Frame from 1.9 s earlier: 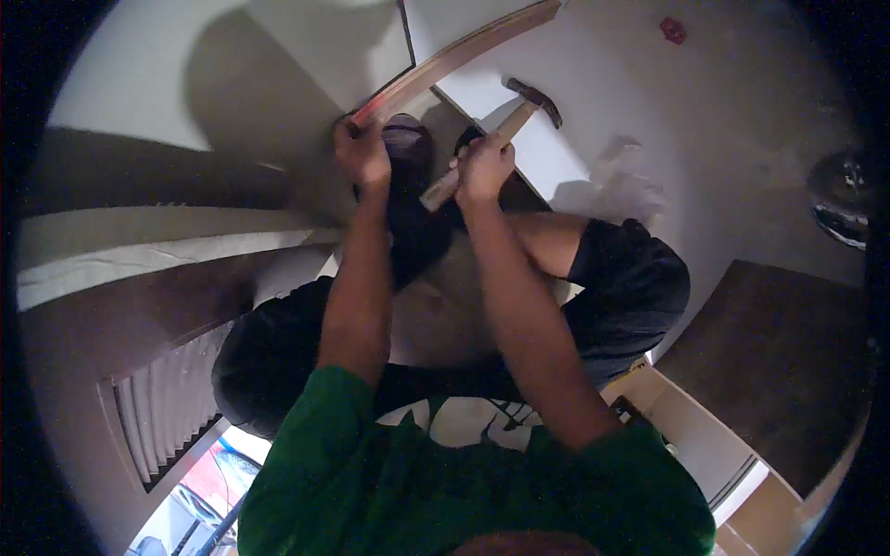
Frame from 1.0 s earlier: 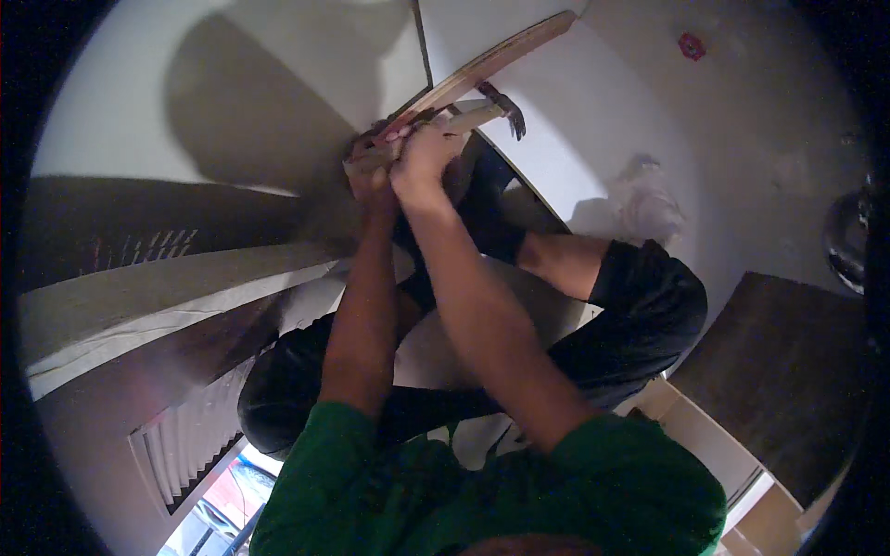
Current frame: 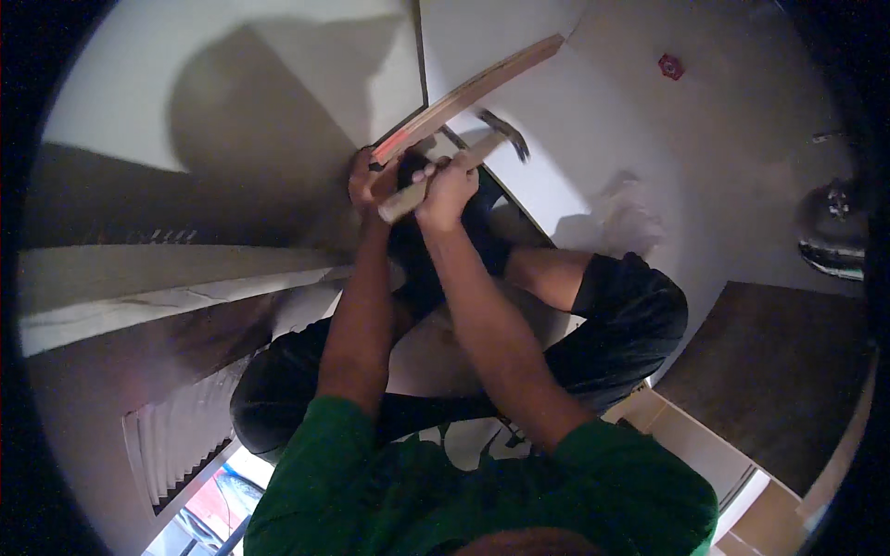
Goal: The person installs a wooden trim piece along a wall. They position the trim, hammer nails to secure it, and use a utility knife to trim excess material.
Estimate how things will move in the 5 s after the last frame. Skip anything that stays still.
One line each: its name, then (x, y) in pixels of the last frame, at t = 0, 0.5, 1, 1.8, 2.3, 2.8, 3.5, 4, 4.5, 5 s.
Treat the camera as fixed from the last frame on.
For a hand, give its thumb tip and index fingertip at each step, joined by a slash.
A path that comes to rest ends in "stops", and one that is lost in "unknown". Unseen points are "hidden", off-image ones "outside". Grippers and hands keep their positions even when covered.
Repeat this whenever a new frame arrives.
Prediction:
claw hammer with wooden handle: (469, 158) (510, 131) (713, 328) (677, 284) stops
wooden trim strip: (466, 95) (482, 91) (500, 128) (541, 155) (595, 174) stops
white rag: (629, 215) (629, 215) (629, 215) (629, 215) outside outside outside (462, 105) (647, 214) (647, 214)
left hand: (406, 159)/(382, 150) (405, 146)/(386, 140) (444, 176)/(433, 177) (497, 221)/(486, 203) (552, 263)/(554, 254) (515, 245)/(504, 234) (510, 236)/(501, 227) (503, 245)/(495, 235) (467, 221)/(463, 209) (420, 252)/(423, 247)
right hand: (464, 149)/(458, 148) (510, 122)/(502, 125) (694, 348)/(705, 326) (619, 227)/(634, 201) outside unknown

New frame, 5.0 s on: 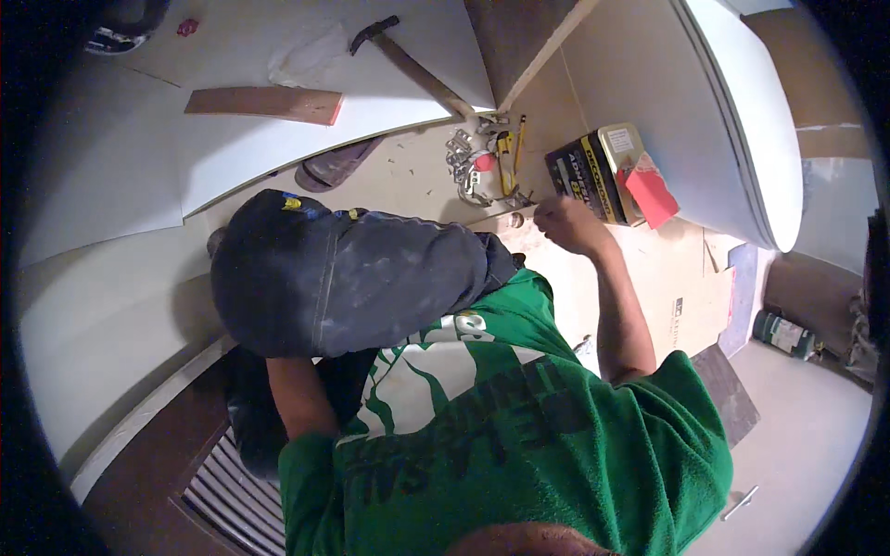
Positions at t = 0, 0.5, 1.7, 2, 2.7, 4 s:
left hand: (265, 266)/(269, 261) (231, 267)/(235, 260) (213, 238)/(206, 233) (294, 338)/(285, 329) (492, 443)/(491, 449) (491, 429)/(497, 440)
right hand: (535, 218)/(539, 219) (496, 203)/(496, 190) unknown

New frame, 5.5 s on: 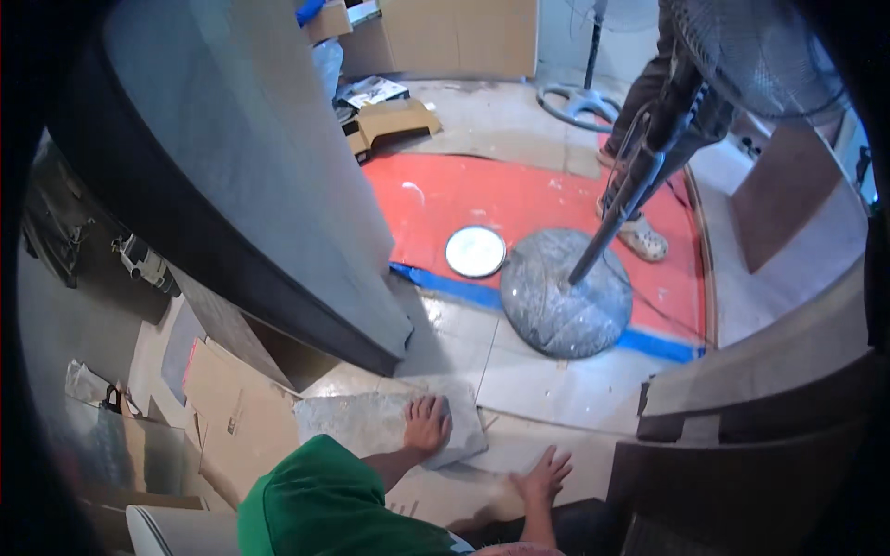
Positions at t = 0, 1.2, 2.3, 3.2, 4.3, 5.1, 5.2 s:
left hand: (449, 422)/(440, 400) (417, 436)/(415, 414) (448, 431)/(450, 420) (510, 493)/(511, 488) unknown

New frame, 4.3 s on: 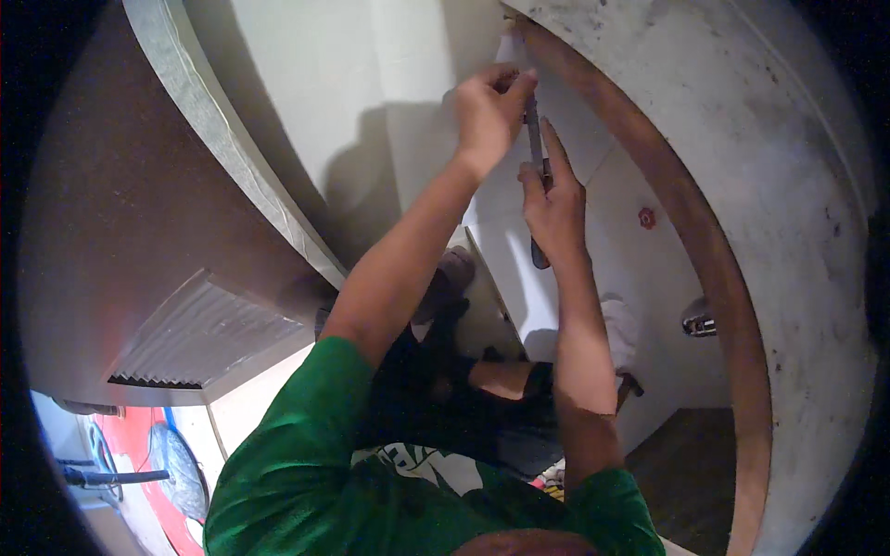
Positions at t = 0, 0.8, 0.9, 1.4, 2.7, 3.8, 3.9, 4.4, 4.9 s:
flat metal file: (535, 146) (545, 120) (547, 121) (549, 112) (532, 125) (557, 114) (540, 104) (535, 107) (535, 114)
left hand: (533, 73)/(529, 78) (536, 80)/(535, 91) (541, 79)/(541, 91) (541, 63)/(541, 80) (526, 84)/(519, 86) (517, 74)/(517, 55) (508, 76)/(504, 61) (529, 72)/(524, 83) (529, 80)/(524, 92)
right hand: (530, 168)/(545, 126) (547, 163)/(549, 121) (549, 162)/(551, 119) (548, 142)/(548, 147) (526, 153)/(534, 162) (550, 149)/(548, 163) (543, 140)/(544, 155) (531, 136)/(535, 149) (526, 144)/(532, 154)

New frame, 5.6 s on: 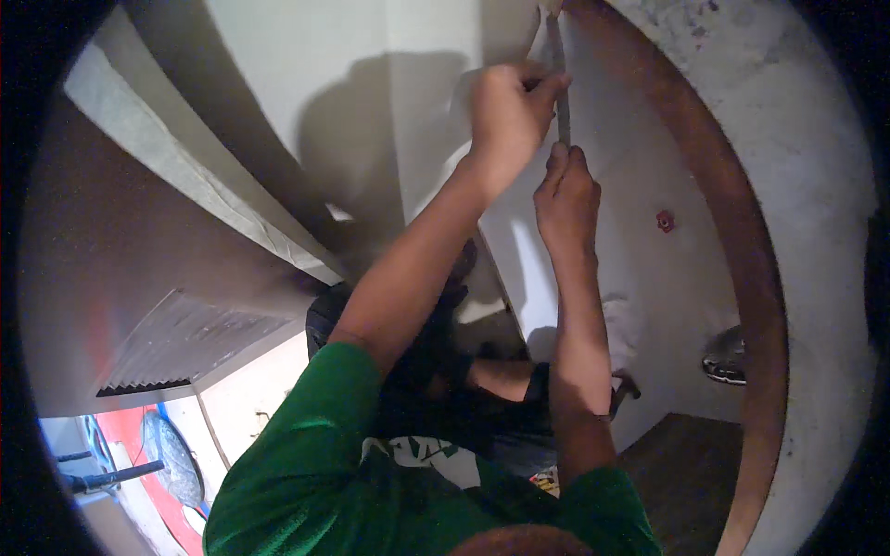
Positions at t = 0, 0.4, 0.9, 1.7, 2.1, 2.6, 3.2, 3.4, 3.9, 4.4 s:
flat metal file: (562, 111) (555, 114) (554, 113) (550, 116) (544, 123) (541, 127) (535, 140) (528, 134) (528, 139) (529, 146)
left hand: (562, 81)/(553, 87) (554, 75)/(547, 81) (556, 82)/(545, 92) (555, 79)/(545, 83) (550, 94)/(540, 98) (546, 98)/(535, 105) (537, 116)/(527, 119) (533, 104)/(524, 107) (531, 110)/(523, 112) (535, 123)/(526, 124)
right hand: (558, 149)/(555, 163) (548, 143)/(550, 157) (544, 151)/(553, 165) (537, 148)/(544, 158) (536, 158)/(540, 167) (530, 160)/(533, 168) (524, 174)/(531, 178) (520, 167)/(526, 172) (519, 170)/(522, 175) (517, 174)/(521, 179)

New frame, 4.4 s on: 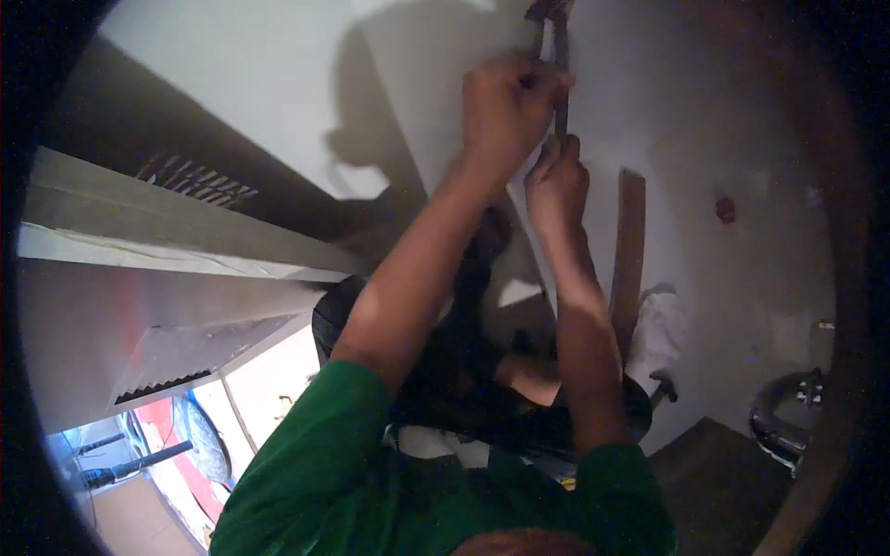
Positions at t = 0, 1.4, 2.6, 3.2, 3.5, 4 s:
flat metal file: (562, 108) (546, 130) (545, 306) (530, 385) (414, 399) (360, 461)
left hand: (567, 80)/(555, 81) (548, 112)/(541, 112) outside (494, 174)/(483, 170) (484, 237)/(482, 225) (455, 255)/(458, 243)
right hand: (548, 142)/(554, 148) (537, 166)/(544, 167) (526, 350)/(510, 353) (510, 417)/(496, 408) (417, 434)/(417, 424) (384, 487)/(384, 469)

